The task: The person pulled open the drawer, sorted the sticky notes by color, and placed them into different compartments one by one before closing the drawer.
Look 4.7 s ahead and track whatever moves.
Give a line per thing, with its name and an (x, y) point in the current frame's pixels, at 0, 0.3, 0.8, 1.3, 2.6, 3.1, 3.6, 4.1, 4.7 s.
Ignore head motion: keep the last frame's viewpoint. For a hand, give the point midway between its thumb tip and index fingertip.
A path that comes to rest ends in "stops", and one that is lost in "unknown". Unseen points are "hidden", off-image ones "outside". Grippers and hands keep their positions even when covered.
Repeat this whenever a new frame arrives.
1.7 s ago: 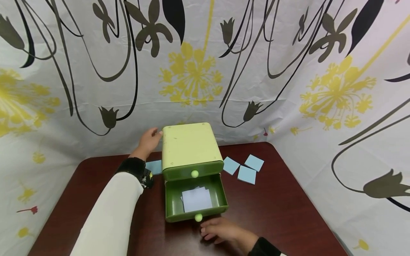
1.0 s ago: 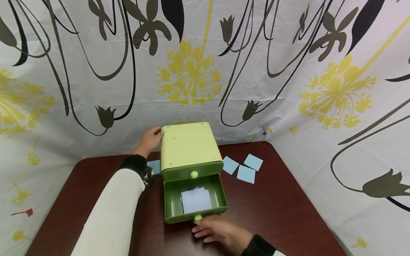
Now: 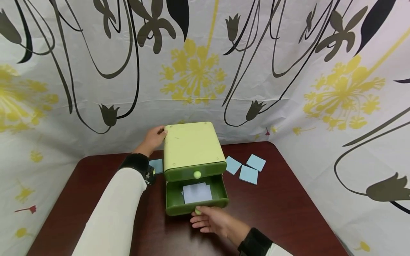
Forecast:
green drawer with white notes: (197, 197) (196, 193) (196, 189) (196, 188) (194, 183) stops
right hand: (196, 213) (195, 206) (195, 196) (194, 191) (193, 187) (193, 187) (194, 193) (197, 199) (197, 196)

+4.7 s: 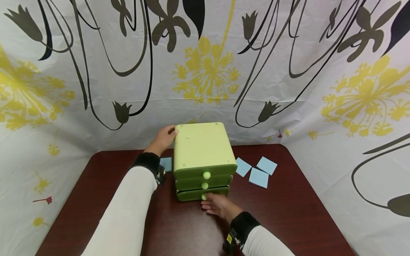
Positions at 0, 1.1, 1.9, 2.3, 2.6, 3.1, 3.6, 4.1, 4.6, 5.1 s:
green plastic drawer: (202, 195) (205, 201) (206, 206) stops
right hand: (206, 197) (208, 212) (209, 221) (209, 224) (209, 227) (209, 230) (214, 236) (227, 231) (227, 226) (218, 217)

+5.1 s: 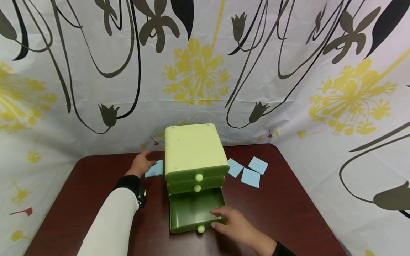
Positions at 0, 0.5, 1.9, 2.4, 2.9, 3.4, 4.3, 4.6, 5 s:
right hand: (212, 221) (206, 222) (205, 225) (205, 224) (206, 225) (206, 224) (207, 226) stops

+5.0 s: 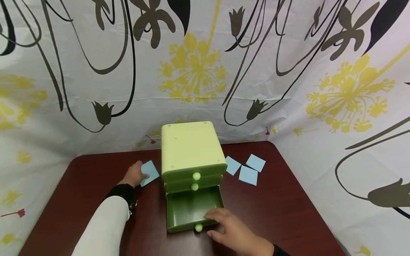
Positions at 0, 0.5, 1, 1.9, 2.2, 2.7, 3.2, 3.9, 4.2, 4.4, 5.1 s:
blue sticky note pad: (149, 173) (146, 185) (152, 200) (188, 210) (188, 211) stops
left hand: (146, 172) (144, 185) (150, 198) (185, 205) (187, 205) (188, 205) (187, 205) (199, 210) (211, 214) (218, 217) (231, 229)
right hand: (207, 227) (212, 229) (216, 230) (222, 231) (223, 230) (222, 230) (223, 228) (238, 199) (244, 189) (247, 183) (249, 176)

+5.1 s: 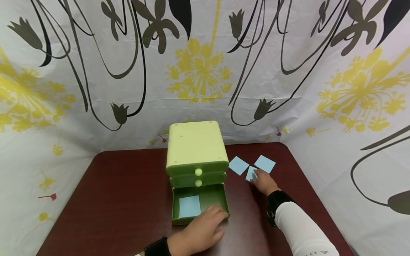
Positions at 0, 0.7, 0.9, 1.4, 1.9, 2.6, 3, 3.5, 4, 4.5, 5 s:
blue sticky note pad: (253, 174) (252, 174) (252, 174) (251, 174) (253, 179) (254, 184) (254, 187) (245, 188) (222, 192) (202, 203) (195, 205)
right hand: (255, 176) (255, 177) (255, 178) (255, 178) (256, 180) (258, 181) (261, 184) (252, 184) (228, 190) (208, 201) (197, 202)

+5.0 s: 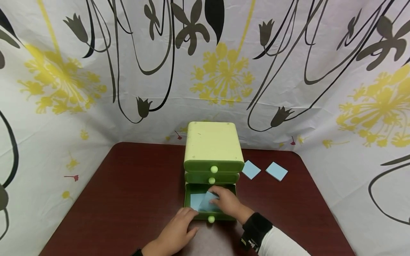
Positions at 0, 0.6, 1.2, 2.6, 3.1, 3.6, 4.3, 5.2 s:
blue sticky note pad: (209, 202) (213, 203) (215, 202) (218, 201) stops
left hand: (202, 224) (204, 223) (206, 223) (221, 227) (231, 231) (237, 237) (235, 238) (235, 241)
right hand: (210, 200) (213, 200) (219, 198) (260, 172) (257, 170) (257, 169) (256, 172) (259, 181)

